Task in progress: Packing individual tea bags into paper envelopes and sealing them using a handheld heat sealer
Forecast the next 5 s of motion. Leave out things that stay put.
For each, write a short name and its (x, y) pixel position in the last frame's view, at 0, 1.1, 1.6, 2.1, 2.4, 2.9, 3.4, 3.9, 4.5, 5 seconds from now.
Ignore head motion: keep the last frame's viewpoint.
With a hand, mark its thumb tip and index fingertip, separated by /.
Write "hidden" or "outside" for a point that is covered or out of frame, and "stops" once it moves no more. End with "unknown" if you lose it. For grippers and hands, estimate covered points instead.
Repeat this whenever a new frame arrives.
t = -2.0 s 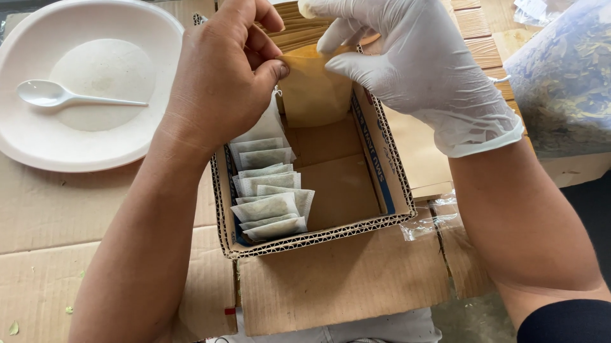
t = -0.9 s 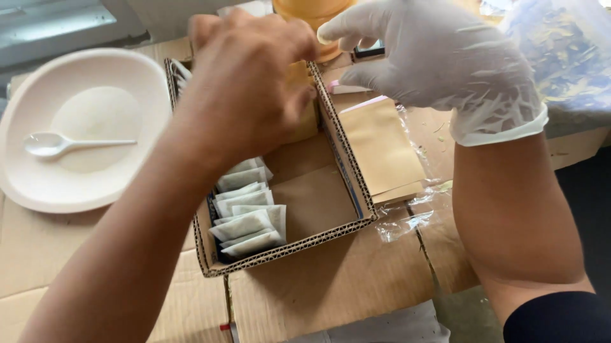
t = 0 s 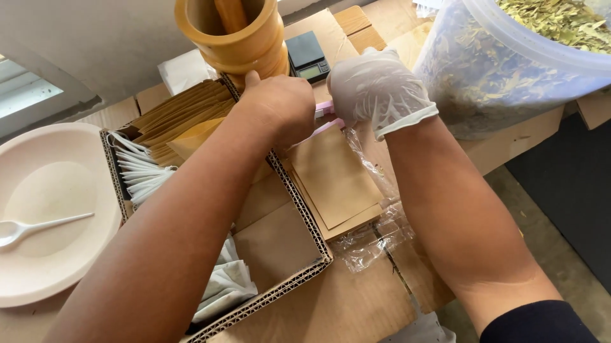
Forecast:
pink handheld heat sealer: (325, 116) (335, 76) (211, 140) (206, 127) (197, 121) (206, 129) (220, 129) (218, 136) (211, 138) (211, 136)
brown paper envelope: (202, 139) (202, 139) (202, 139) (202, 139) (202, 139) (192, 193) (188, 191) (171, 205) (175, 201) (171, 198)
left hand: (284, 132)/(299, 119) (300, 115)/(297, 58) (210, 184)/(182, 122) (202, 169)/(162, 133) (198, 158)/(178, 135) (197, 158)/(178, 149) (198, 167)/(169, 136) (181, 165)/(157, 135) (190, 166)/(160, 137) (190, 173)/(161, 141)
right hand: (351, 123)/(353, 108) (335, 119)/(343, 71) (231, 154)/(213, 132) (209, 157)/(190, 102) (205, 144)/(189, 111) (215, 152)/(184, 101) (229, 147)/(227, 123) (233, 157)/(233, 134) (218, 162)/(231, 140) (217, 150)/(214, 137)

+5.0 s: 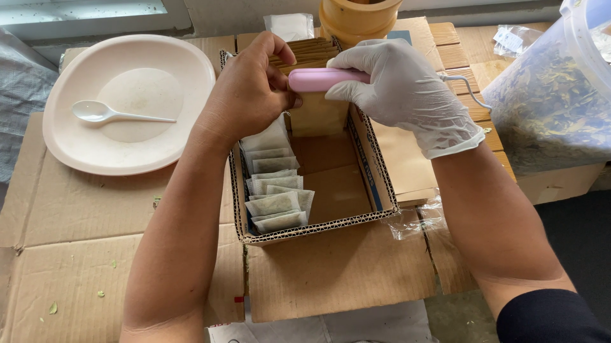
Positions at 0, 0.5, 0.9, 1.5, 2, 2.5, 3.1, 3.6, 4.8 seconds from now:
pink handheld heat sealer: (331, 79) (331, 74) (333, 71) (342, 69) (335, 75) (332, 76) (330, 76) (330, 77) (341, 73)
left hand: (297, 106)/(289, 70) (304, 99)/(293, 60) (312, 97)/(307, 59) (315, 102)/(308, 65) (320, 103)/(311, 66) (317, 105)/(309, 66) (317, 108)/(311, 70) (317, 110)/(312, 73) (315, 100)/(308, 87)
right hand: (331, 92)/(330, 82) (329, 83)/(335, 83) (332, 79)/(338, 84) (343, 87)/(335, 74) (334, 94)/(324, 70) (329, 93)/(320, 65) (331, 92)/(319, 65) (336, 86)/(322, 70) (340, 86)/(333, 67)

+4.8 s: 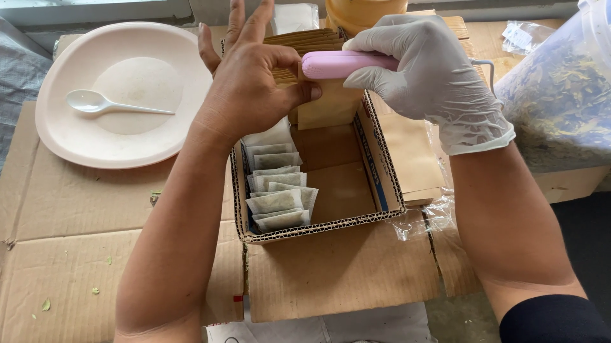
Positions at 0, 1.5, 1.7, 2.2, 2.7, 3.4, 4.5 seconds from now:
pink handheld heat sealer: (349, 65) (339, 81) (338, 83) (337, 80) (335, 73) (330, 79) (339, 71)
brown paper envelope: (329, 97) (323, 106) (325, 109) (323, 105) (325, 103) (322, 108) (325, 104)
left hand: (322, 94)/(314, 80) (316, 109)/(305, 97) (312, 116)/(309, 96) (318, 112)/(313, 95) (330, 97)/(316, 80) (320, 103)/(303, 102) (329, 87)/(314, 75)
right hand: (348, 79)/(341, 58) (342, 92)/(341, 77) (342, 99)/(352, 80) (344, 91)/(345, 80) (335, 87)/(336, 72) (339, 86)/(351, 92) (343, 83)/(370, 84)

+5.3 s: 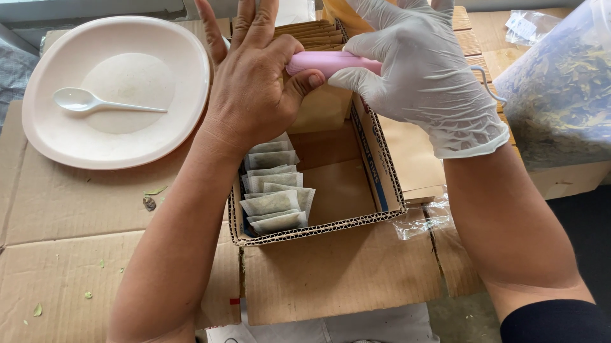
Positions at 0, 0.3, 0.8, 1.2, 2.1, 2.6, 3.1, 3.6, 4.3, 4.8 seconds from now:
left hand: (324, 73)/(297, 64) (326, 71)/(298, 68) (326, 71)/(300, 66) (325, 71)/(300, 64) (315, 82)/(308, 72) (323, 86)/(311, 65) (322, 89)/(310, 75) (324, 96)/(317, 72) stops
right hand: (336, 73)/(381, 80) (336, 72)/(371, 77) (335, 70)/(370, 77) (333, 70)/(370, 75) (345, 83)/(359, 63) (345, 81)/(362, 64) (346, 76)/(352, 68) (347, 79)/(390, 77) (344, 77)/(377, 82) (348, 81)/(364, 73)

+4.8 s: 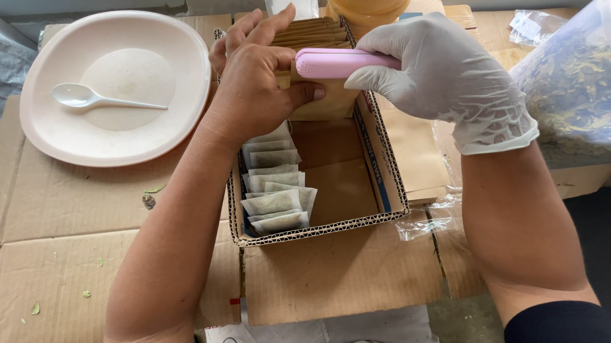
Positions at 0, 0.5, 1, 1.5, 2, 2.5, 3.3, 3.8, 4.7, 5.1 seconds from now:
pink handheld heat sealer: (347, 63) (349, 60) (355, 45) (365, 49) (421, 46) (416, 71) (411, 74) (420, 107) (436, 110) (425, 105)
brown paper envelope: (327, 92) (326, 99) (322, 98) (333, 72) stops
left hand: (326, 94)/(323, 67) (325, 93)/(316, 68) (318, 80)/(304, 71) (295, 34)/(291, 19) (390, 77)/(390, 24) (424, 87)/(388, 76) (415, 85)/(384, 59) (398, 117)/(389, 92) (410, 120)/(390, 91) (408, 118)/(391, 82)
right hand: (352, 80)/(368, 72) (352, 86)/(363, 71) (353, 82)/(359, 51) (365, 80)/(402, 61) (421, 80)/(440, 58) (418, 98)/(420, 77) (409, 97)/(410, 78) (413, 101)/(413, 90) (416, 102)/(414, 90) (415, 104)/(417, 81)

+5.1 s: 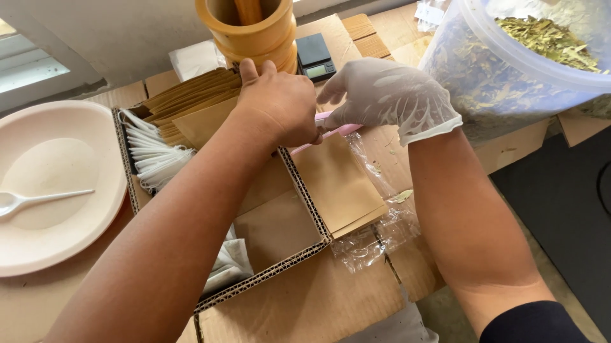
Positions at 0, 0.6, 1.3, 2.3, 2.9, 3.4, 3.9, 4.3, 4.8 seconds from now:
pink handheld heat sealer: (332, 124) (303, 139) (303, 139) (303, 139) (303, 139) (303, 139) (303, 139) (303, 139) hidden
brown paper envelope: (208, 122) (208, 122) (208, 122) (188, 111) (201, 118) (192, 126) (190, 132) (203, 139) (215, 145)
left hand: (323, 138)/(300, 106) (243, 142)/(222, 109) (203, 127)/(185, 111) (172, 90)/(153, 69) (182, 120)/(158, 93) (180, 124)/(166, 104) (175, 125)/(157, 102) (184, 135)/(170, 130) (193, 135)/(188, 138)
right hand: (314, 130)/(318, 103) (271, 123)/(253, 103) (234, 115)/(206, 90) (214, 109)/(171, 63) (208, 90)/(178, 85) (192, 103)/(170, 110) (188, 110)/(165, 112) (217, 128)/(193, 112) (247, 138)/(243, 118)

